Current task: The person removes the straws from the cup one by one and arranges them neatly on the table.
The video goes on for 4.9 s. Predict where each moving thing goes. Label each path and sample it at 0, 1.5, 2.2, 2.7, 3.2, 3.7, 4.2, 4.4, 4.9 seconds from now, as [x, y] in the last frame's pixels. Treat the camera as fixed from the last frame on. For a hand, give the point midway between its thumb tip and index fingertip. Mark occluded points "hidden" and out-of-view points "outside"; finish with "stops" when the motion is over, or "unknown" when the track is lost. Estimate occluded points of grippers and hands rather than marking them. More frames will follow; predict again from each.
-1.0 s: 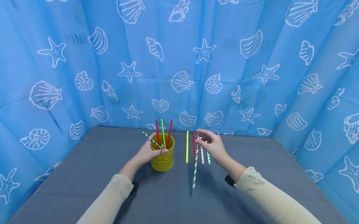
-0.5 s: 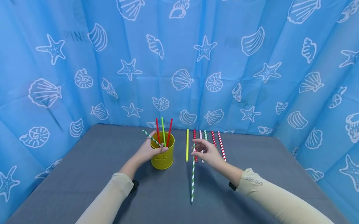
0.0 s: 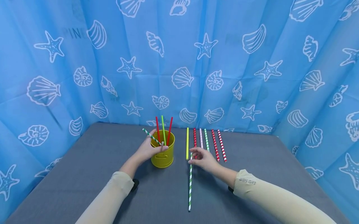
light green and white striped straw: [191, 181] [189, 189] stops
white straw with small dark pattern: [162, 146] [162, 146] [162, 146] [162, 146] [162, 146] [162, 146] [163, 145] [163, 144] [171, 138]
right hand: [193, 156] [190, 176] [190, 175] [190, 174] [189, 143] [174, 135] [165, 139] [166, 138] [176, 130]

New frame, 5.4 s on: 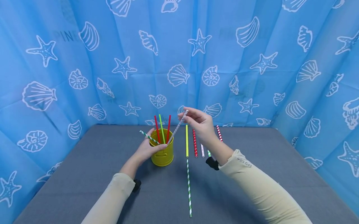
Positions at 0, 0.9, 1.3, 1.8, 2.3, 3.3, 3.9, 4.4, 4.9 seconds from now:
white straw with small dark pattern: [177, 128] [202, 147] [201, 162] [196, 179] [199, 187] stops
right hand: [186, 113] [206, 118] [202, 138] [199, 155] [198, 165] [200, 171] [200, 168] [189, 139] [175, 125]

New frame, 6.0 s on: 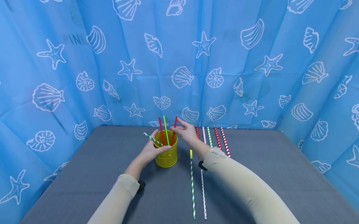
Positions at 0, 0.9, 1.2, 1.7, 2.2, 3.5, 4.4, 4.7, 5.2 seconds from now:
plain red straw: [174, 131] [188, 123] [196, 123] [204, 147] [212, 170] [213, 189] stops
right hand: [178, 122] [202, 104] [209, 102] [208, 125] [212, 148] [209, 169] [210, 174] [210, 173] [210, 168]

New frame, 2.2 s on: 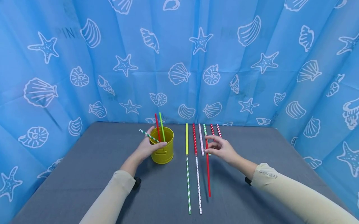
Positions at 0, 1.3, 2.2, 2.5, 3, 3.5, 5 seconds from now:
plain red straw: [208, 167] [209, 185] stops
right hand: [208, 144] [205, 165] [206, 170] [206, 170] [206, 164] [191, 140] [164, 123]

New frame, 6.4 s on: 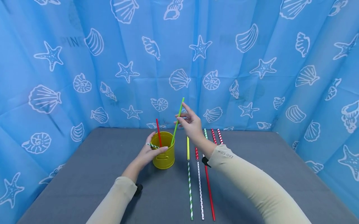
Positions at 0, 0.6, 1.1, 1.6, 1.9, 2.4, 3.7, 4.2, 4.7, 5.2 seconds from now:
plain lime green straw: [177, 122] [192, 122] [201, 141] [207, 155] [210, 164] [214, 175] [217, 189] stops
right hand: [183, 110] [200, 109] [205, 124] [209, 137] [212, 147] [214, 157] [214, 171] [215, 170] [209, 160] [182, 141]

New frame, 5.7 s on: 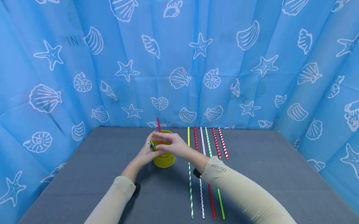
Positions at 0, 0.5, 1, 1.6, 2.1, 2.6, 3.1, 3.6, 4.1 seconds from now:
dark green and white striped straw: [153, 146] [154, 146] [173, 135] [197, 126] [211, 146] [221, 159] [227, 178] [228, 185] [228, 187]
right hand: [158, 140] [157, 144] [175, 128] [210, 105] [218, 120] [223, 136] [224, 154] [223, 164] [223, 169]

